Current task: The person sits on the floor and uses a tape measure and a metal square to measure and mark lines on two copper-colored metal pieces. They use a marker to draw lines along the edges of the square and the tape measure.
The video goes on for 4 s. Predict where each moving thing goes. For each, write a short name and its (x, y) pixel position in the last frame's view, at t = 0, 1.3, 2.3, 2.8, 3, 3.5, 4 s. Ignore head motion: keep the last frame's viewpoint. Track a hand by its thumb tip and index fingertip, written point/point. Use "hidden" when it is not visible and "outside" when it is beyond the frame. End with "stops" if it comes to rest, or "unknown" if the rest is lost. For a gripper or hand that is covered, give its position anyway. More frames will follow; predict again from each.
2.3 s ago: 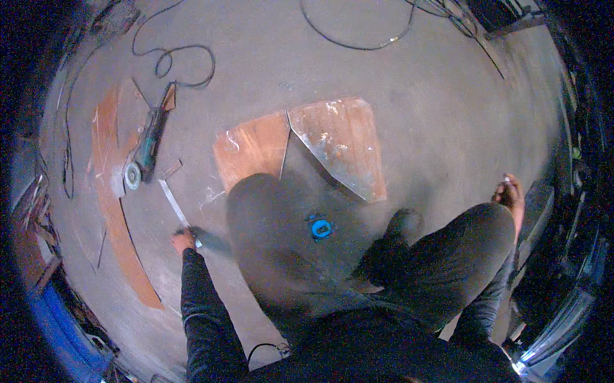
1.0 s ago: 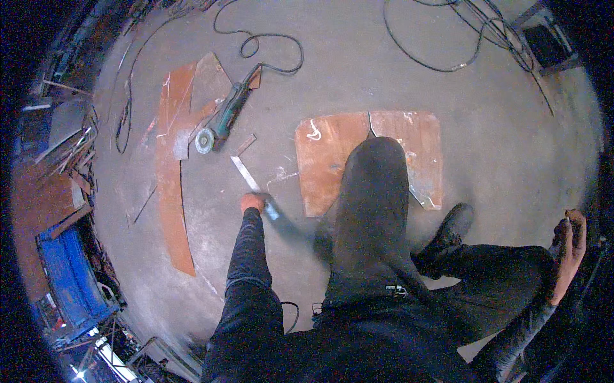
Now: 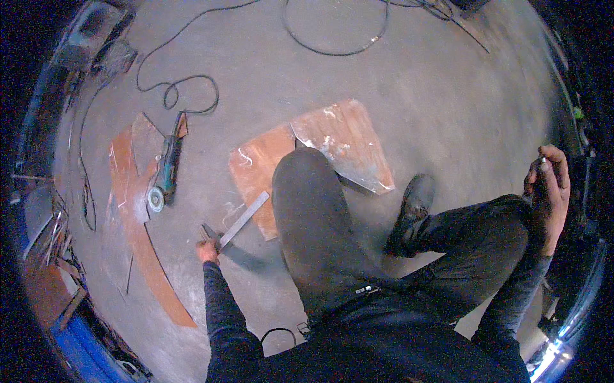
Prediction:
steel try square: (240, 223) (343, 147) (354, 157) (353, 159) (359, 141) (359, 150) (349, 161)
left hand: (210, 238)/(207, 239) (321, 154)/(310, 168) (329, 171)/(321, 169) (328, 175)/(324, 176) (342, 153)/(341, 151) (391, 170)/(381, 157) (373, 187)/(362, 167)
right hand: (542, 161)/(539, 151) (391, 142)/(393, 142) (387, 148)/(386, 137) (386, 148)/(384, 138) (398, 138)/(397, 130) (394, 154)/(390, 150) (388, 150)/(385, 151)

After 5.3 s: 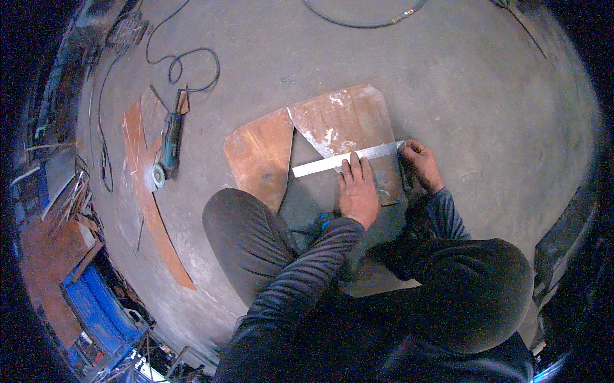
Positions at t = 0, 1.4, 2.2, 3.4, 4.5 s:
steel try square: (355, 156) (355, 157) (352, 157) (337, 162) (369, 155)
left hand: (368, 183)/(361, 158) (373, 185)/(367, 156) (373, 185)/(370, 162) (375, 196)/(372, 193) (375, 181)/(369, 153)
right hand: (402, 148)/(398, 148) (402, 151)/(399, 150) (381, 143)/(377, 137) (332, 161)/(329, 155) (420, 167)/(422, 166)

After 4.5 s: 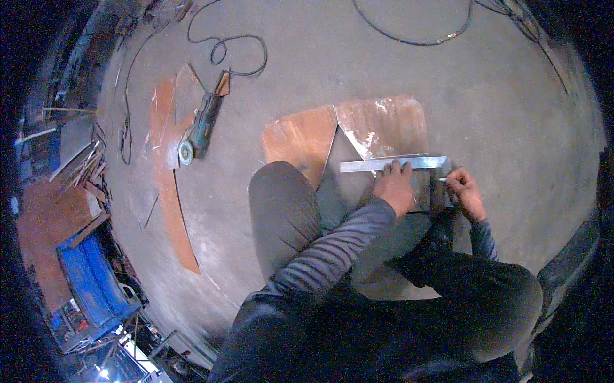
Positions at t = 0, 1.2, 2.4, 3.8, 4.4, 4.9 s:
steel try square: (403, 164) (525, 221) (538, 198) (518, 196) (517, 205) (515, 210)
orange rusty flanged metal plate: (300, 144) (301, 139) (245, 175) (247, 172) stops
white chalk marker: (442, 179) (560, 295) (583, 272) (572, 243) (571, 254) (569, 257)
left hand: (406, 188)/(403, 161) (348, 138)/(325, 99) (223, 161)/(224, 149) (221, 163)/(220, 156) (229, 164)/(228, 152) (232, 152)/(231, 143)
right hand: (448, 181)/(449, 180) (563, 314)/(582, 292) (581, 285)/(581, 286) (579, 271)/(591, 246) unknown

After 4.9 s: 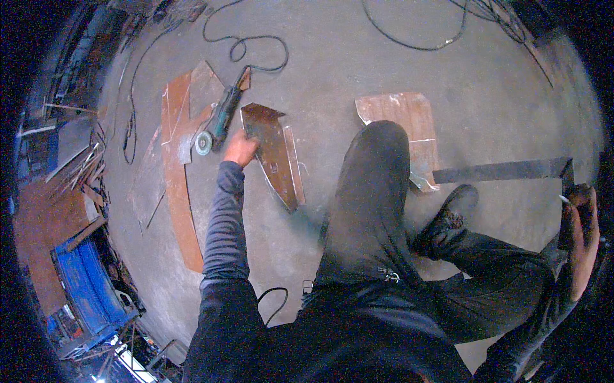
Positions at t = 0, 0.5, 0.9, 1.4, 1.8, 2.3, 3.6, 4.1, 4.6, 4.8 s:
steel try square: (513, 170) hidden hidden hidden hidden (513, 171) (479, 129) (480, 132) (492, 108) (510, 108)
orange rusty flanged metal plate: (274, 153) (273, 152) (268, 154) (266, 156) (283, 150) (284, 149) (351, 104) (351, 103) (291, 109) (272, 112)
white chalk marker: (564, 199) hidden hidden hidden hidden (563, 200) (558, 169) (558, 170) (565, 169) (567, 167)
left hand: (258, 138)/(255, 131) (252, 141)/(252, 134) (242, 143)/(241, 137) (239, 144)/(237, 141) (273, 136)/(264, 123) (278, 145)/(271, 140) (295, 116)/(308, 90) (296, 117)/(310, 94) (241, 119)/(238, 100) (251, 116)/(244, 109)

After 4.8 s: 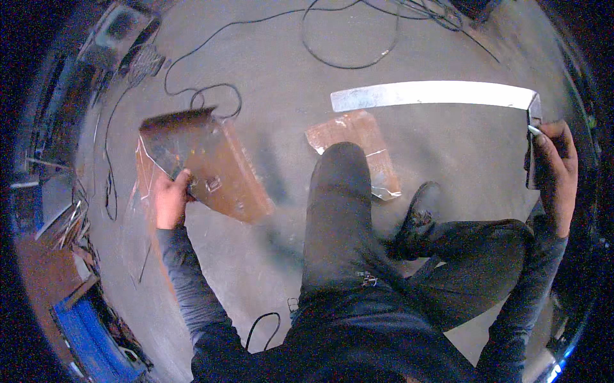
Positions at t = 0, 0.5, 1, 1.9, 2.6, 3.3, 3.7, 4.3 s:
steel try square: (451, 92) (459, 103) (463, 105) (469, 109) (457, 109) (418, 145) (425, 151) (429, 147)
orange rusty flanged metal plate: (208, 163) (237, 182) (231, 186) (242, 172) (236, 202) (244, 195) stops
white chalk marker: (534, 130) (538, 136) (540, 136) (542, 135) (532, 131) (486, 150) (490, 152) (494, 151)
left hand: (188, 170)/(184, 164) (237, 182)/(229, 176) (226, 186)/(218, 180) (247, 179)/(238, 168) (220, 209)/(216, 203) (238, 199)/(230, 190) (235, 200)/(228, 188) (236, 200)/(232, 192)
right hand: (538, 133)/(538, 136) (546, 138)/(544, 139) (548, 140)/(544, 136) (550, 135)/(549, 132) (541, 137)/(540, 128) (500, 151)/(503, 150) (508, 159)/(508, 137) (510, 154)/(513, 148)

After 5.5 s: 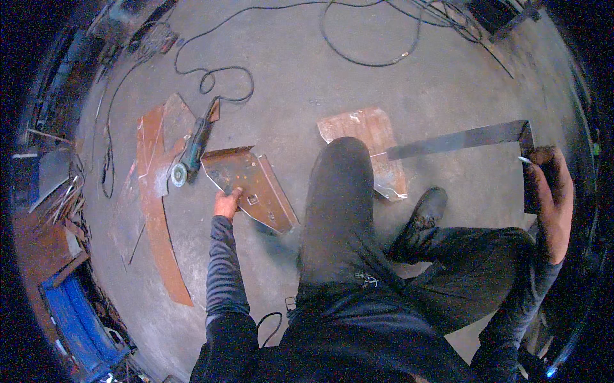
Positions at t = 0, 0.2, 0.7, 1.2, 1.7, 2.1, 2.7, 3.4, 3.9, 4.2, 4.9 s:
orange rusty flanged metal plate: (249, 185) (260, 180) (246, 170) (238, 186) (266, 176) (285, 178) (291, 181) (286, 180) (280, 180) (281, 179) (240, 208)
white chalk marker: (525, 160) (535, 162) (530, 160) (528, 160) (531, 162) (532, 155) (532, 154) (529, 151) (526, 147) (530, 153) (526, 142)
left hand: (242, 187)/(238, 190) (245, 182)/(241, 181) (250, 174)/(239, 164) (235, 177)/(225, 173) (288, 176)/(273, 165) (276, 217)/(260, 214) (298, 223)/(277, 219) (307, 203)/(288, 189) (305, 205)/(285, 190) (306, 213)/(279, 191) (260, 238)/(260, 230)
right hand: (536, 168)/(538, 155) (541, 172)/(546, 151) (544, 168)/(545, 155) (542, 169)/(544, 150) (543, 171)/(549, 150) (544, 161)/(546, 148) (542, 160)/(545, 144) (542, 161)/(547, 139) (542, 158)/(547, 134) (544, 161)/(547, 137) (542, 152)/(547, 128)

